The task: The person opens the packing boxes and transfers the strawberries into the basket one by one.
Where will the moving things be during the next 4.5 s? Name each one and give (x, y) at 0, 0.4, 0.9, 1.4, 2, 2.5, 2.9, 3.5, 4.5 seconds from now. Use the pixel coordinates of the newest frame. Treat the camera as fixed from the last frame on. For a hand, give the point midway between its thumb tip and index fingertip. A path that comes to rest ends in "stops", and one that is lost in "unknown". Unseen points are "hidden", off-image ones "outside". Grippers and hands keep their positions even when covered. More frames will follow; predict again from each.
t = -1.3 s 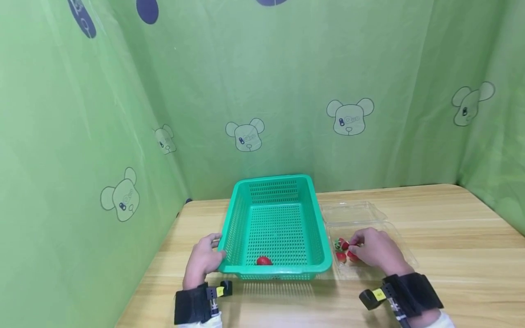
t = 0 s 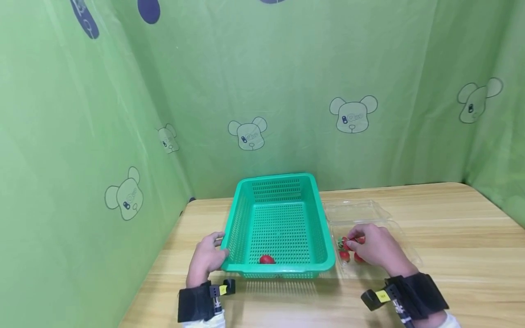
red strawberry: (349, 245) (347, 244) (348, 242) (345, 241) (342, 238) (337, 238) (328, 239) (319, 240) (287, 238)
right hand: (358, 242) (357, 241) (356, 238) (355, 237) (352, 234) (347, 235) (337, 237) (329, 240) (336, 234)

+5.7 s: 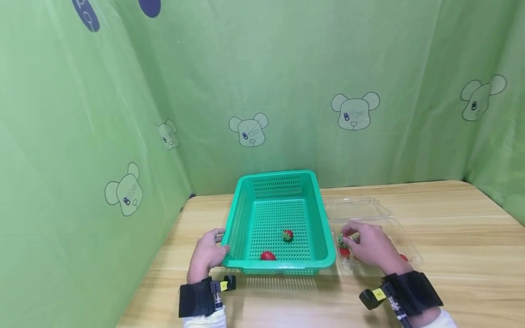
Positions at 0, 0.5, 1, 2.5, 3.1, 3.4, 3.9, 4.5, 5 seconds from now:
right hand: (352, 235) (353, 244) (351, 247) (358, 254) (357, 250) (356, 250) (356, 247) (355, 244) (354, 242)

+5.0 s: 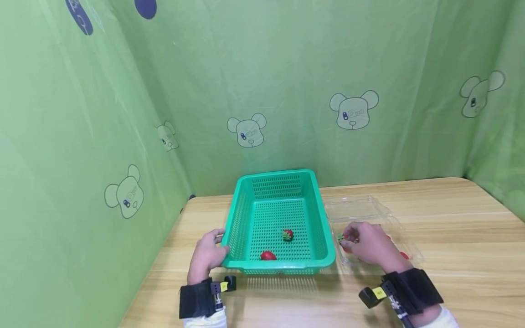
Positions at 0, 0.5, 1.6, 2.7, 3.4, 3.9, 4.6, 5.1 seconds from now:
small red strawberry: (347, 248) (347, 245) (342, 236) (327, 237) (279, 248) stops
right hand: (354, 241) (353, 236) (350, 226) (337, 228) (331, 229) (344, 224) (364, 235) (365, 247)

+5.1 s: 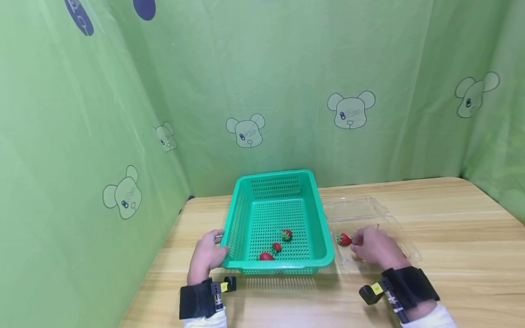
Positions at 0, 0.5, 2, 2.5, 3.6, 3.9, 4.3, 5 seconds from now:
right hand: (364, 247) (364, 252) (360, 244) (359, 240) (358, 235) (357, 233) (357, 230) (352, 229)

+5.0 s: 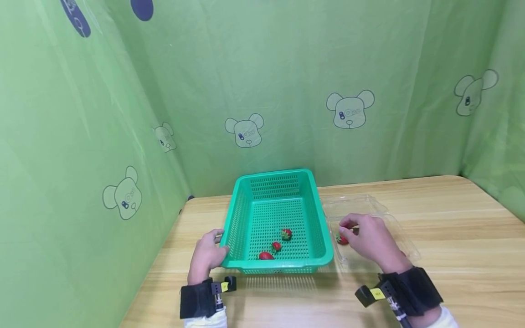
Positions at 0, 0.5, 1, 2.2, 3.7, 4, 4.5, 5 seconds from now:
right hand: (351, 228) (344, 227) (335, 231) (334, 226) (349, 233) (349, 238) (349, 241) (346, 235)

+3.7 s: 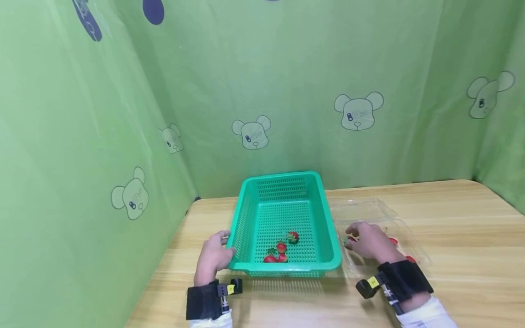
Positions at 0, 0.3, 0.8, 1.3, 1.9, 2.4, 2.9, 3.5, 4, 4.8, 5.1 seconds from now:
red strawberry with leafy top: (350, 241) (350, 241) (350, 242) (348, 239) (349, 236) (349, 232) (349, 229) (347, 227) (346, 225) (340, 225) (336, 227)
right hand: (358, 237) (358, 242) (358, 245) (354, 239) (356, 234) (356, 231) (356, 228) (354, 225) (353, 224) (348, 224) (345, 225)

